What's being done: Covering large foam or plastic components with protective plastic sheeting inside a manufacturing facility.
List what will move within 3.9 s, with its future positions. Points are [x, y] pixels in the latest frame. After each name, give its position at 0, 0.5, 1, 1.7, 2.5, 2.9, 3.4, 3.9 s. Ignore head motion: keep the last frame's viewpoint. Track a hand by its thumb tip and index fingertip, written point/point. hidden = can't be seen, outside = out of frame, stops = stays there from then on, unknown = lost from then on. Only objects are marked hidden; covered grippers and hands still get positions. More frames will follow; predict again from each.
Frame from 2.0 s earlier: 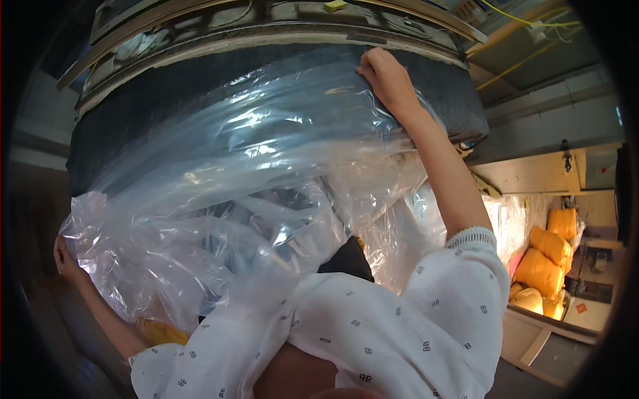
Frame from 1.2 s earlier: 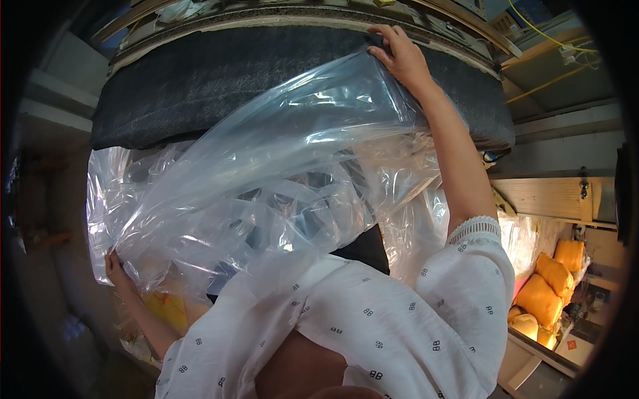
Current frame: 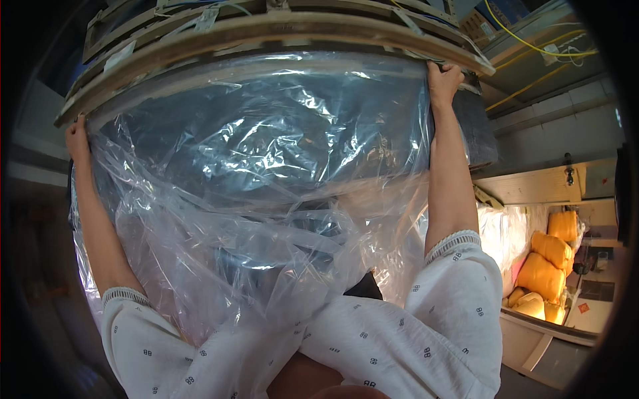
clear plastic sheet: [265, 185] [264, 176] [239, 211] [201, 215] [157, 279] [196, 367] hidden hidden
left hand: [81, 117]/[82, 123] [68, 128]/[75, 127] [64, 233]/[57, 227] [232, 253]/[220, 231] [161, 373]/[159, 369] outside [114, 232]/[107, 211] [169, 160]/[170, 141]
right hand: [432, 62]/[444, 68] [458, 62]/[451, 70] [467, 168]/[468, 143] [300, 261]/[275, 234] [222, 161]/[200, 150] [480, 142]/[484, 131] [466, 221]/[463, 222] [431, 216]/[430, 222]

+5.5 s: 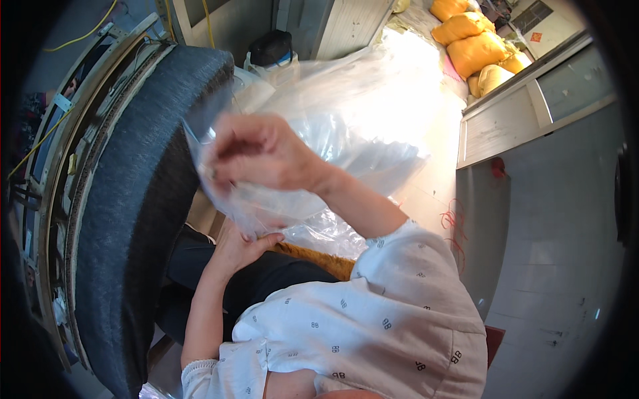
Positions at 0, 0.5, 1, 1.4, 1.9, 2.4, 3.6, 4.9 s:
clear plastic sheet: [319, 135] [180, 196] [162, 324] [171, 317] [163, 281] [169, 267] [159, 223] outside
left hand: [279, 245]/[281, 222] [75, 370]/[73, 361] [114, 377]/[106, 378] [112, 366]/[106, 370] [106, 363]/[101, 371] [104, 361]/[100, 371] outside outside
right hand: [219, 175]/[215, 171] [76, 162]/[60, 163] [152, 145]/[150, 143] [238, 142]/[237, 134] outside [200, 39]/[212, 32] [147, 71]/[151, 60] outside

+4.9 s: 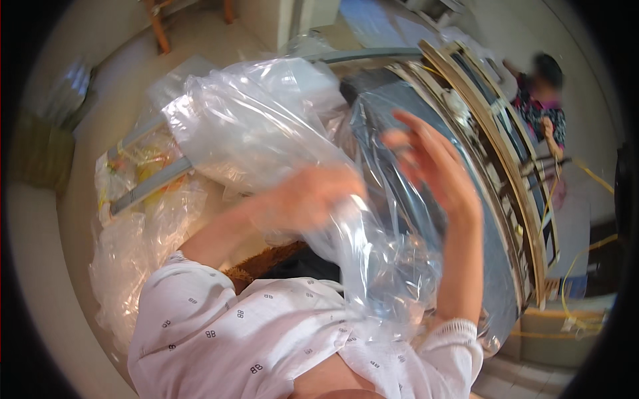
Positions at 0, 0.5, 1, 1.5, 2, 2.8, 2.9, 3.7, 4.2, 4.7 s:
clear plastic sheet: [285, 145] [459, 272] [451, 352] [475, 313] [454, 253] [430, 213] [430, 212] [434, 226] [459, 279] [450, 288]
left hand: [338, 210]/[354, 203] [500, 223]/[518, 207] [503, 286]/[503, 285] [424, 138]/[432, 138] [411, 61]/[408, 58] [407, 88]/[400, 87] [406, 88]/[399, 87] [413, 75]/[409, 73] [342, 37]/[338, 33] [297, 11]/[295, 10]
right hand: [405, 147]/[382, 143] outside outside [533, 301]/[535, 297] [515, 311]/[511, 314] [497, 315]/[497, 316] [495, 317]/[495, 317] [471, 356]/[469, 355] [461, 370]/[457, 371] [500, 312]/[500, 313]

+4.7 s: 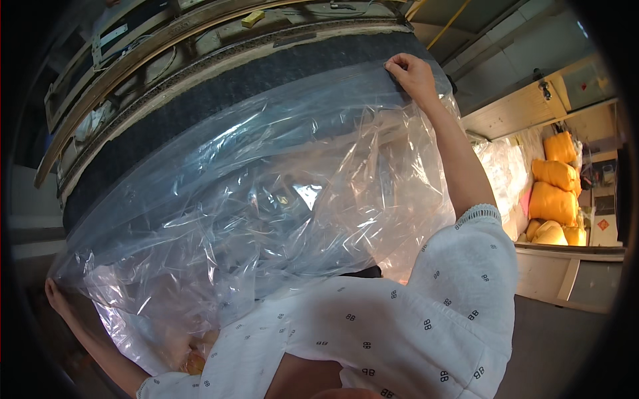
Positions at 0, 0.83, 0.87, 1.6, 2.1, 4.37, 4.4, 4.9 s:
clear plastic sheet: [280, 199] [254, 182] [256, 179] [260, 156] [260, 154] [344, 171] [338, 163] [236, 213]
left hand: [48, 281]/[48, 278] [60, 214]/[60, 217] [58, 216]/[57, 219] [51, 214]/[55, 213] [56, 205]/[57, 205] [69, 229]/[67, 228] [68, 230]/[68, 230] [71, 224]/[73, 225]
right hand: [386, 66]/[390, 64] [411, 24]/[410, 24] [406, 27]/[403, 27] [398, 15]/[404, 21] [405, 18]/[410, 26] [493, 44]/[495, 35] [477, 50]/[480, 37] [433, 50]/[433, 51]

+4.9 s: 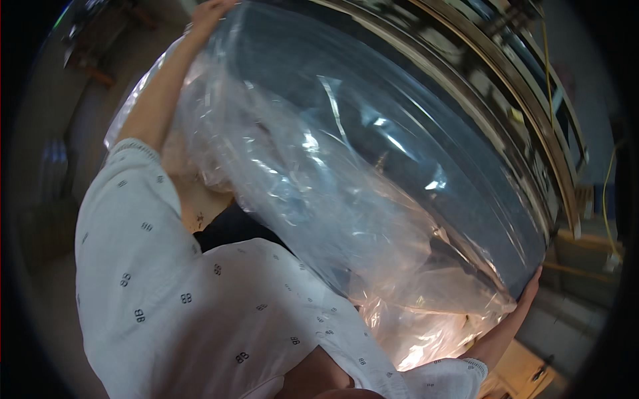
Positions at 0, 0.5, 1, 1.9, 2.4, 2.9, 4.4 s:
clear plastic sheet: [334, 180] [298, 149] [297, 159] [338, 209] [360, 247] [364, 252] [371, 223]
left hand: [214, 10]/[213, 12] outside/[228, 5] outside [220, 1]/[214, 2] outside [237, 2]/[234, 1] [194, 8]/[188, 8]
right hand: [536, 251]/[534, 250] [292, 203]/[303, 165] [435, 193]/[451, 181] [401, 320]/[396, 317] [471, 348]/[478, 346] [438, 351]/[435, 346] [463, 267]/[475, 263]

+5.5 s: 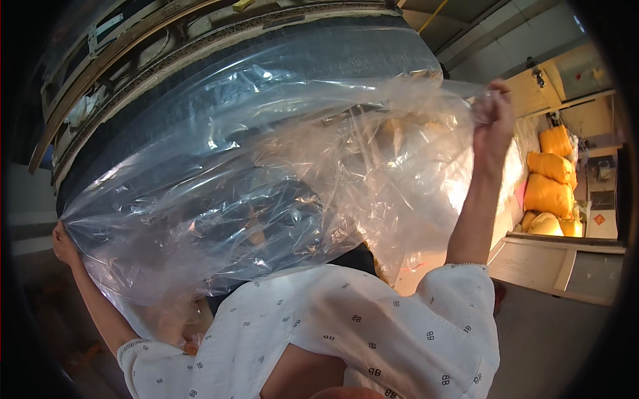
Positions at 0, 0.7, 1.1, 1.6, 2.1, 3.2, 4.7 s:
clear plastic sheet: [280, 170] [267, 160] [238, 153] [252, 141] [249, 133] [201, 208] [353, 184]
left hand: [58, 224]/[57, 226] [60, 292]/[58, 286] [28, 252]/[28, 244] [52, 176]/[53, 174] [48, 188]/[53, 186] [40, 207]/[39, 195] [64, 181]/[66, 178]
right hand: [477, 90]/[474, 82] [367, 25]/[370, 23] outside [382, 5]/[384, 6] [396, 1]/[401, 7] [265, 90]/[274, 95] [525, 97]/[525, 99]

